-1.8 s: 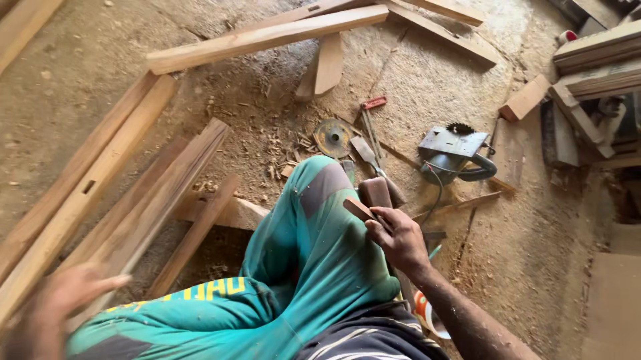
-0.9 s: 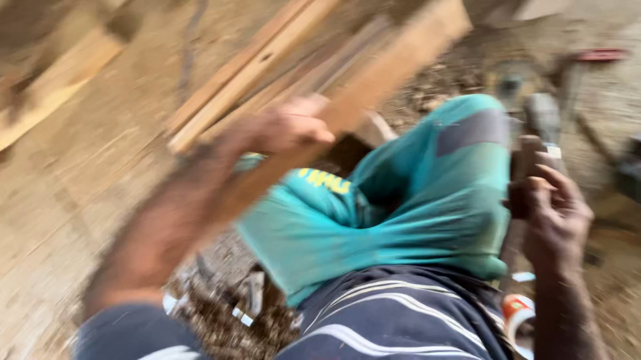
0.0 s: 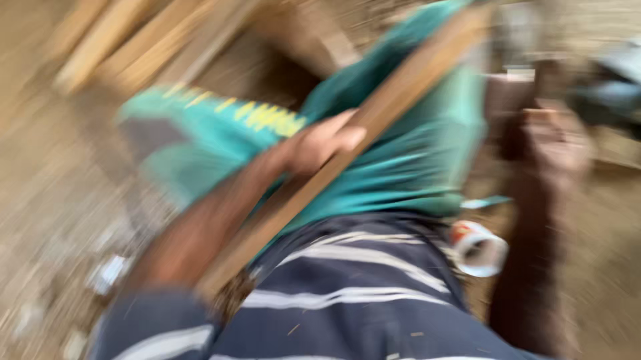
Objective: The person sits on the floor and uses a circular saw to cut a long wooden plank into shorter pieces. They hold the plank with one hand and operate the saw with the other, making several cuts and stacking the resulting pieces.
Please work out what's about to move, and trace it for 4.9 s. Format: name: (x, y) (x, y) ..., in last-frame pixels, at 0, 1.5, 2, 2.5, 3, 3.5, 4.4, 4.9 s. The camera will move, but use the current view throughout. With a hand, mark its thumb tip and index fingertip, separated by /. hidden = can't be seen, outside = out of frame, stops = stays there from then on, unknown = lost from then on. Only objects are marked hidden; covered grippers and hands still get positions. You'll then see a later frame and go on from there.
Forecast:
long reddish-brown wooden plank: (346, 150) (374, 162) (371, 161) (338, 110) (364, 52) (368, 65) (370, 63) (371, 59)
wooden marking gauge: (531, 115) (506, 47) (465, 91) (453, 97) (388, 112) (377, 146) (344, 149) (377, 105)
left hand: (358, 137)/(373, 121) (382, 180)/(382, 136) (382, 177)/(380, 135) (378, 56)/(368, 29) (337, 106)/(365, 115) (339, 129)/(362, 130) (339, 136)/(363, 142) (331, 136)/(360, 147)
right hand: (534, 113)/(527, 98) (507, 54)/(514, 42) (460, 107)/(476, 87) (461, 89)/(441, 105) (367, 125)/(365, 123) (380, 156)/(370, 129) (346, 158)/(350, 138) (384, 96)/(378, 100)

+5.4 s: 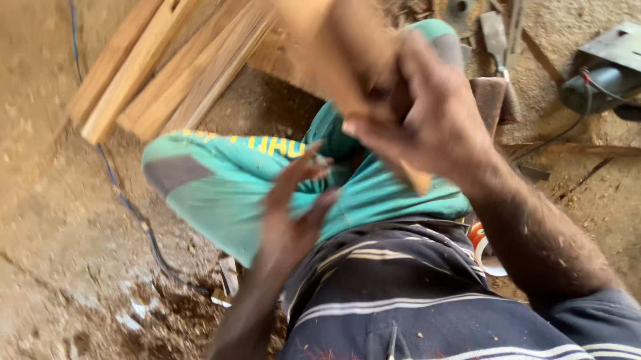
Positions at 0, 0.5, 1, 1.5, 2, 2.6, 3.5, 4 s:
long reddish-brown wooden plank: (335, 70) (346, 172) (374, 170) (374, 168) (374, 168) (373, 171) (344, 72) (355, 73)
wooden marking gauge: (386, 75) (457, 81) (508, 86) (443, 103) (477, 64) (481, 50) (379, 148) (376, 150)
left hand: (341, 191)/(317, 144) (324, 212)/(309, 171) (371, 192)/(364, 163) (368, 192)/(366, 156) (370, 188)/(368, 154) (379, 187)/(370, 157) (338, 33)/(353, 46) (348, 144)/(357, 115)
right hand: (360, 122)/(387, 74) (376, 167)/(353, 150) (518, 84)/(508, 70) (444, 119)/(456, 98) (474, 78)/(488, 54) (485, 64)/(497, 40) (392, 139)/(369, 148) (383, 149)/(378, 133)

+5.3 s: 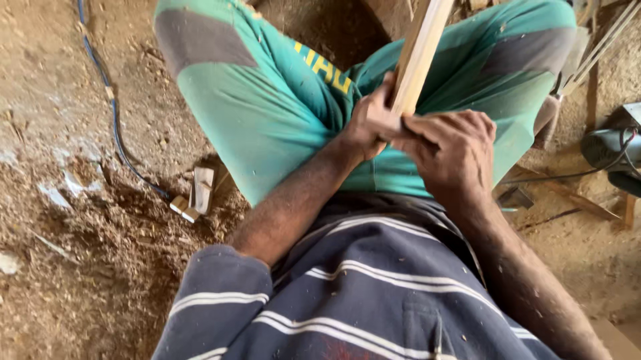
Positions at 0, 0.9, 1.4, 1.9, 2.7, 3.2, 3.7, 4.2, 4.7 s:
long reddish-brown wooden plank: (429, 25) outside outside outside (361, 0) (361, 0) outside outside outside
short wooden support block: hidden hidden hidden hidden hidden (191, 63) (190, 60) (217, 53) (226, 50)
left hand: (408, 109)/(400, 78) (187, 131)/(151, 74) (184, 38)/outside (231, 84)/(213, 49) (247, 27)/outside outside (220, 85)/(189, 76) (247, 80)/(213, 73) (280, 51)/(255, 8)
right hand: (396, 137)/(411, 112) (451, 157)/(452, 146) (602, 7)/outside (371, 96)/(372, 88) (363, 107)/(367, 94) (404, 65)/(412, 42) (356, 22)/outside (375, 14)/outside (378, 38)/(415, 13)

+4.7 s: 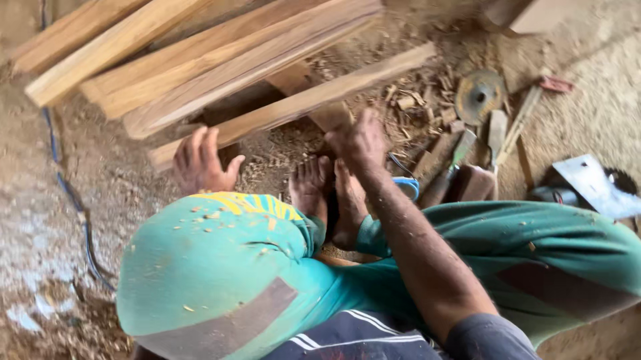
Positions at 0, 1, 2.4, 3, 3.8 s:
long reddish-brown wooden plank: (295, 105) (276, 94) stops
handheld circular saw: (589, 190) (589, 190) (436, 97) (434, 117) (425, 120)
short wooden support block: (190, 166) (203, 167) stops
left hand: (241, 160)/(213, 134) (103, 105)/(86, 61) (425, 157)/(412, 143) (438, 129)/(436, 109) (438, 141)/(449, 113)

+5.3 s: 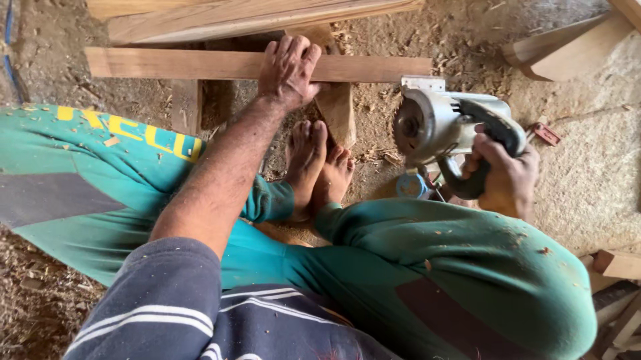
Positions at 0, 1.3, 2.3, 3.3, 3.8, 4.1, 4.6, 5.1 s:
long reddish-brown wooden plank: (260, 66) (247, 66) (248, 69) (222, 80) (228, 81) (224, 83) (227, 77) (215, 82)
handheld circular saw: (451, 128) (444, 100) (446, 77) (472, 68) (487, 79) (492, 88) stops
small square wood offcut: hidden hidden hidden (404, 84) (404, 84) (404, 84) (406, 85) (451, 162)
left hand: (319, 88)/(311, 46) (327, 94)/(320, 50) (330, 88)/(323, 45) (285, 89)/(281, 60) (270, 72)/(257, 42) (269, 84)/(257, 51) (263, 97)/(250, 56) (290, 96)/(288, 59)
right hand: (481, 138)/(479, 130) (457, 125)/(461, 116) (459, 104)/(463, 90) (510, 88)/(503, 85) (525, 107)/(502, 96) (494, 134)/(478, 136) (391, 97)/(395, 68) (475, 235)/(496, 234)

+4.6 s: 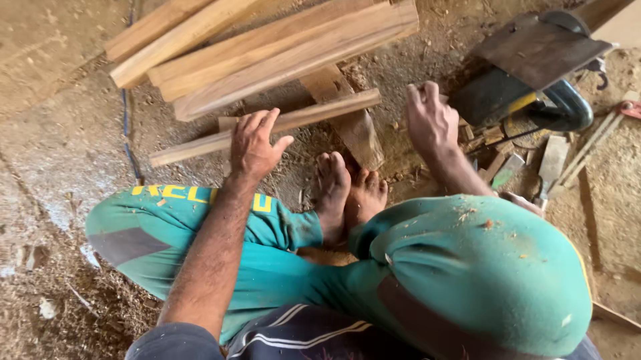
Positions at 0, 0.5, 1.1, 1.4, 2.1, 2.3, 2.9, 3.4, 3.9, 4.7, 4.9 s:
long reddish-brown wooden plank: (267, 125) (255, 132) stops
handheld circular saw: (531, 72) (531, 72) (522, 77) (462, 97) (464, 100) (464, 101) (461, 102) (466, 103) (471, 103) stops
small square wood offcut: (426, 95) (495, 166) (596, 269) (596, 269) hidden hidden hidden hidden hidden hidden hidden
left hand: (291, 137)/(275, 106) (311, 132)/(302, 101) (306, 133)/(295, 109) (379, 141)/(376, 128) (464, 112)/(460, 108) (467, 112)/(464, 109) (471, 115)/(468, 110) (460, 96)/(459, 91) (458, 87)/(457, 86) (459, 83)/(457, 86) (457, 81)/(457, 86)
right hand: (414, 110)/(413, 81) (554, 248)/(587, 246) (528, 125)/(550, 111) (478, 147)/(488, 132) (507, 119)/(525, 121) (508, 116)/(526, 121) (528, 119)/(531, 122) (527, 102)/(536, 104) (524, 114)/(527, 113) (505, 126)/(520, 129) (503, 127)/(521, 125)

